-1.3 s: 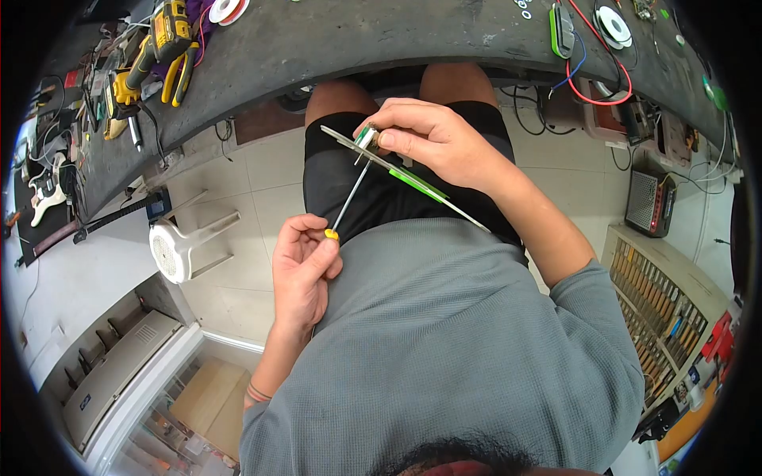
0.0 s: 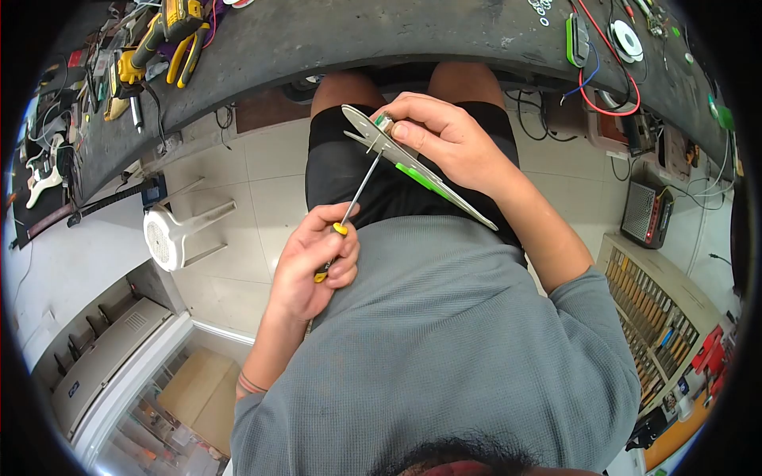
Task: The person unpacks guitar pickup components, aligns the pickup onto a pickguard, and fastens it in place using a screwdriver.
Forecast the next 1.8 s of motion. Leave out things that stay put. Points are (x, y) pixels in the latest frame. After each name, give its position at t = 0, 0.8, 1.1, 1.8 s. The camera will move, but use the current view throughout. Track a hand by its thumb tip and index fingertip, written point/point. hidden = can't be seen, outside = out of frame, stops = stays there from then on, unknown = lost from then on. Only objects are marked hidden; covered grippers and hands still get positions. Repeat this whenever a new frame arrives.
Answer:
yellow and black screwdriver: (344, 221) (361, 192) (343, 221) (353, 216)
left hand: (337, 234)/(351, 207) (353, 226)/(356, 198) (330, 219)/(352, 186) (357, 224)/(361, 190)

